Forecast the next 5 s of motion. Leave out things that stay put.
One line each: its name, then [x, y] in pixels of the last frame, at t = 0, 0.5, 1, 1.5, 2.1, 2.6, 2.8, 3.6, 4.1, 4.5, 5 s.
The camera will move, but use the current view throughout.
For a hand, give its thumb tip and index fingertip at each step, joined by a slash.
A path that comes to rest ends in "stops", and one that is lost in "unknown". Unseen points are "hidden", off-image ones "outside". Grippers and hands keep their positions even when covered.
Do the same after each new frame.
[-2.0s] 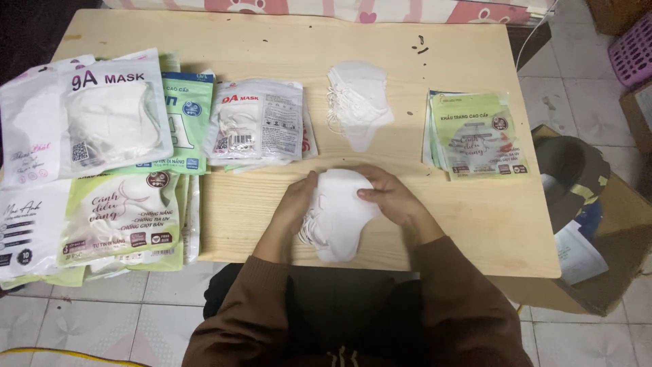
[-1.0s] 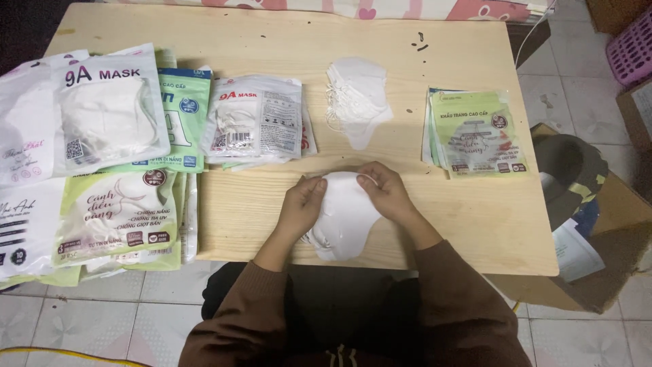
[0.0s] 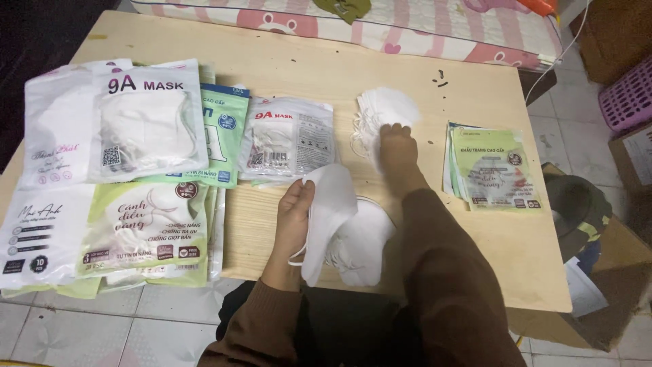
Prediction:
stack of white face masks: [328, 219] [358, 242] [352, 253] [349, 243] [349, 243] [353, 244] [352, 245] [354, 242] [355, 246] [356, 243] [351, 245]
pile of white face masks: [385, 122] [387, 151] [379, 149] stops
white face mask: hidden hidden [405, 172] [420, 178] [358, 230] hidden hidden hidden hidden hidden hidden
white face mask: hidden hidden hidden hidden hidden [403, 190] [406, 192] [363, 233] hidden hidden hidden
small bunch of white face masks: hidden hidden hidden hidden hidden hidden hidden hidden [394, 170] [401, 166] [418, 207]
left hand: [309, 182]/[317, 183] [350, 199]/[357, 199] [354, 224]/[355, 218] [334, 207]/[338, 203] [334, 200]/[345, 194] [337, 205]/[347, 200] [337, 205]/[347, 199] [327, 203]/[340, 197] [335, 206]/[344, 199] stops
right hand: [387, 142]/[389, 135] [413, 175]/[416, 167] [407, 175]/[442, 146] [443, 166]/[444, 162] [368, 210]/[369, 207] [398, 185]/[415, 155] [407, 183]/[421, 156] [367, 202]/[368, 201] [396, 166]/[417, 143] [413, 160]/[421, 150] [445, 179]/[455, 173]

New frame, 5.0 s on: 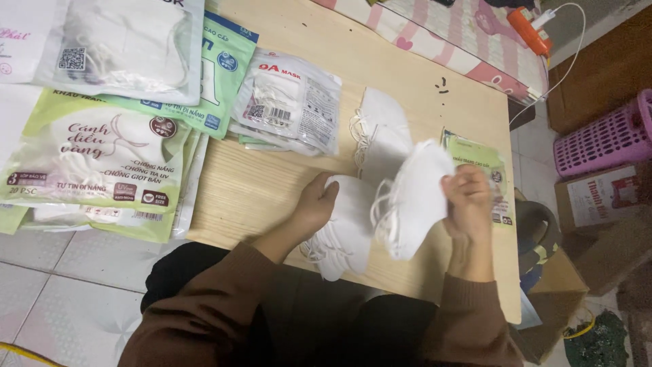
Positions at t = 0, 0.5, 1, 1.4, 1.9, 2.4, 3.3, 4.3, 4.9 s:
stack of white face masks: [341, 226] [343, 226] [339, 229] [342, 227] [339, 230] [346, 227] [348, 236] [355, 240] [359, 238]
small bunch of white face masks: [416, 199] [357, 216] [366, 207] [356, 218] [368, 208] [357, 221] hidden hidden hidden
white face mask: hidden hidden hidden hidden hidden hidden [389, 158] [362, 243] [366, 240]
white face mask: hidden hidden hidden hidden hidden hidden hidden [392, 169] [417, 163]
left hand: [334, 179]/[337, 173] [328, 177]/[338, 173] [331, 176]/[338, 176] [330, 175]/[339, 175] [333, 179]/[340, 175] [343, 183]/[343, 180] [342, 195]/[348, 191] [347, 203]/[352, 201] [350, 196]/[357, 196]
right hand: [449, 175]/[461, 172] [382, 195]/[386, 190] [396, 185]/[404, 179] [380, 195]/[386, 191] [396, 183]/[399, 181] [375, 195]/[379, 192] [406, 156]/[421, 148] [407, 175]/[423, 167] [460, 164]/[456, 160]

